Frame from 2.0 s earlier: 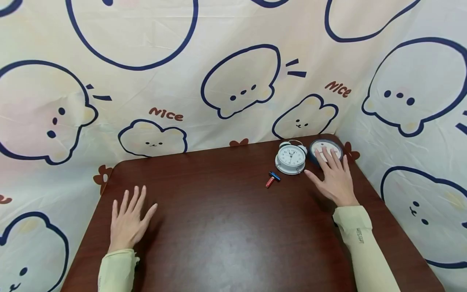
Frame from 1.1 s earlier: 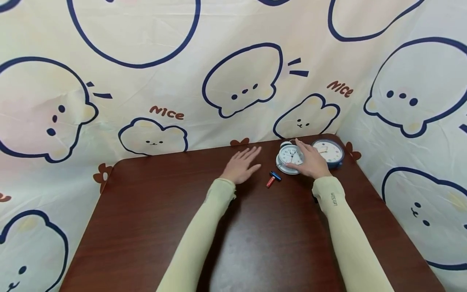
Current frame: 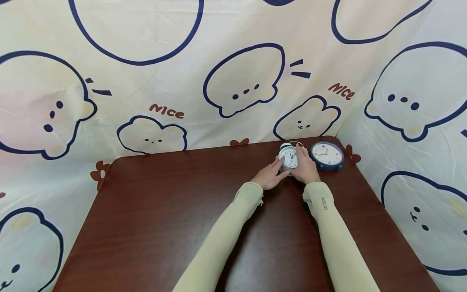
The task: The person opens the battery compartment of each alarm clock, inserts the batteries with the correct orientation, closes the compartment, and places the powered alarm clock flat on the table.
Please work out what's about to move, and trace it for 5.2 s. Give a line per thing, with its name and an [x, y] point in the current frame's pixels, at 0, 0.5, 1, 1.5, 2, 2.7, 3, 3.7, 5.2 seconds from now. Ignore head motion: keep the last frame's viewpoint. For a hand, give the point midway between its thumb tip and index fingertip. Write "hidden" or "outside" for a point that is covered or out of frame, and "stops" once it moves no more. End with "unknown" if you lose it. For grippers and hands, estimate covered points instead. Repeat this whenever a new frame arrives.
white twin-bell alarm clock: [290, 159] [291, 158] [289, 156] [272, 156] [256, 160] [238, 166] [234, 169] [235, 175] [232, 176]
left hand: [282, 164] [282, 165] [275, 157] [262, 149] [244, 155] [224, 162] [218, 166] [219, 171] [225, 177]
right hand: [286, 156] [288, 157] [286, 154] [271, 152] [253, 159] [242, 162] [249, 159] [241, 170] [239, 178]

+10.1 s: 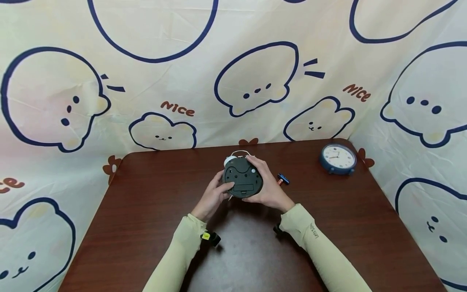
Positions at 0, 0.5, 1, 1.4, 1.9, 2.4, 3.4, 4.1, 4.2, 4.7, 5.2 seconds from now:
right hand: [239, 178] [240, 179] [243, 178] [241, 179] [237, 186] [236, 192] [235, 194] [237, 193] stops

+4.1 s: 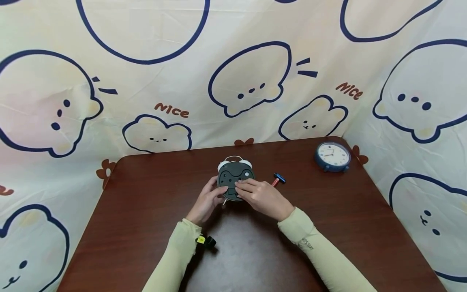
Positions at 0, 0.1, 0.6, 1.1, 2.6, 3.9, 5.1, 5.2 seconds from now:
dark gray battery cover: [233, 191] [233, 190] [233, 190] [234, 190] [236, 188] [250, 175] [265, 165] [265, 165]
right hand: [233, 194] [233, 193] [233, 194] [234, 192] [239, 189] [251, 177] [264, 165] [263, 166]

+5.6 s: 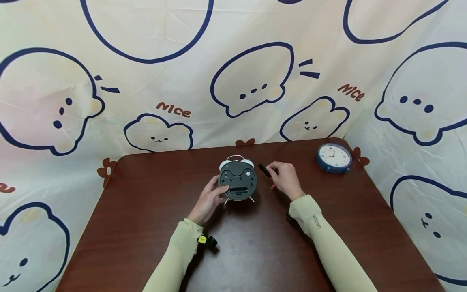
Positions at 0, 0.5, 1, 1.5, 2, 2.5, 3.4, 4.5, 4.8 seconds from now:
dark gray battery cover: [265, 170] [262, 180] [262, 184] [261, 184] [262, 188] stops
right hand: [262, 169] [259, 177] [256, 180] [257, 180] [257, 181] [257, 179] [273, 176] [268, 181] [268, 183]

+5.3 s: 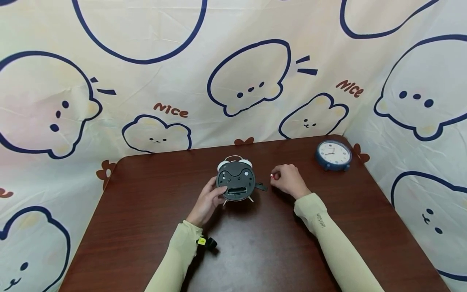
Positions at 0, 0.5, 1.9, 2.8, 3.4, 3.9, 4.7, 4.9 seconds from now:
red battery: [273, 176] [269, 165] [268, 164] [271, 165] [270, 164] [268, 163] [257, 169] [251, 172]
right hand: [267, 178] [263, 166] [261, 166] [264, 158] [263, 160] [262, 165] [251, 172] [246, 176]

